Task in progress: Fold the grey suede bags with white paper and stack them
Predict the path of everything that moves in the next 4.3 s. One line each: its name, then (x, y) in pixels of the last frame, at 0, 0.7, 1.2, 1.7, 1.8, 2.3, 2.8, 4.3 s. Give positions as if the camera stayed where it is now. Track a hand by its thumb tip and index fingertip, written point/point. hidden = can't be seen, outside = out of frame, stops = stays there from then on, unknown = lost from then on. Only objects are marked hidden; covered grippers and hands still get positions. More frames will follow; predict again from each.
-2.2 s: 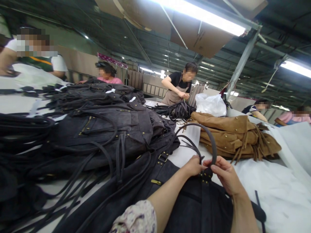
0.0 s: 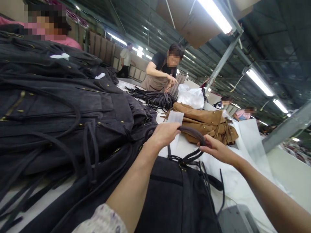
dark grey suede bag: (158, 197) (164, 191) (164, 192) (154, 191) (152, 188) (152, 189) (156, 188) (153, 188)
small white tie strip: hidden hidden (234, 169) (186, 167) (181, 141) (189, 135) (188, 136) (184, 129)
left hand: (179, 130)/(177, 130) (179, 127)/(177, 127) (179, 128)/(178, 128) (178, 129)/(179, 127) (179, 129)/(179, 127) (184, 131)/(187, 134) (183, 130)/(184, 133) (178, 125)/(181, 126)
right hand: (204, 147)/(204, 146) (228, 183)/(224, 179) (235, 170)/(240, 176) (182, 156)/(184, 154) (176, 142)/(179, 140) (181, 138)/(184, 136) (188, 147)/(186, 137) (181, 125)/(182, 128)

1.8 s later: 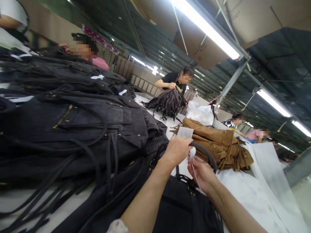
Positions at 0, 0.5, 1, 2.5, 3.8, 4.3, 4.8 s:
dark grey suede bag: (165, 207) (169, 206) (171, 205) (171, 204) (172, 206) stops
small white tie strip: (193, 159) (202, 154) (201, 154) (197, 146) (198, 149) (199, 146) (197, 146)
left hand: (193, 146)/(193, 144) (198, 149)/(200, 152) (197, 148)/(198, 151) (193, 143)/(195, 144) (192, 146)/(196, 146) (191, 146)/(195, 147) (192, 146)/(195, 150)
right hand: (189, 159)/(193, 157) (195, 156)/(198, 154) (204, 167)/(201, 157) (196, 143)/(195, 146) (196, 143)/(194, 144) (202, 138)/(201, 141) (201, 136)/(201, 141)

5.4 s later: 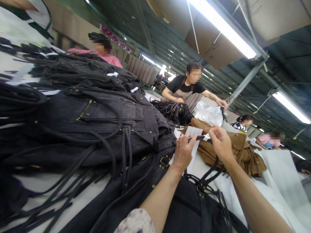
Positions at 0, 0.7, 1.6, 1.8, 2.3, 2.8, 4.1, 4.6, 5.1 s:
dark grey suede bag: (177, 207) (172, 214) (172, 214) (172, 214) (172, 214) (172, 214) (172, 205) (178, 208) (169, 203)
long white paper sheet: (193, 144) (193, 144) (187, 158) (190, 156) (182, 215) outside (209, 164) stops
small white tie strip: (207, 137) (192, 143) (192, 143) (192, 143) (192, 143) (192, 143) hidden hidden hidden
left hand: (189, 145)/(196, 137) (182, 161)/(183, 160) (180, 148)/(184, 147) (175, 142)/(180, 142) (182, 150)/(182, 153) unknown
right hand: (211, 131)/(211, 132) (184, 168)/(183, 168) (192, 153)/(194, 157) (199, 152)/(200, 153) outside/(173, 230) outside unknown

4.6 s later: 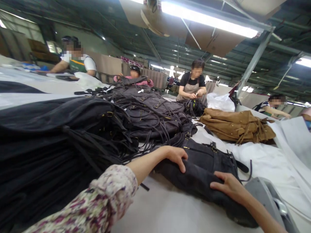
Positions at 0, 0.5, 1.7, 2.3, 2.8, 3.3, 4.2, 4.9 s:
dark grey suede bag: (204, 172) (197, 170) (193, 169) (194, 168) (192, 169) (191, 171) (188, 170) (187, 168)
left hand: (182, 175)/(182, 168) (204, 177)/(197, 170) (200, 175)/(197, 170) (202, 177)/(198, 172) (201, 181)/(199, 183) (196, 193)/(195, 194) (194, 177)/(199, 177) (195, 196)/(205, 189)
right hand: (210, 185)/(214, 187) (209, 179)/(215, 180) (208, 185)/(208, 166) (235, 196)/(227, 184) (243, 194)/(233, 191) (254, 212)/(234, 199) (250, 199)/(237, 186) (250, 216)/(233, 192)

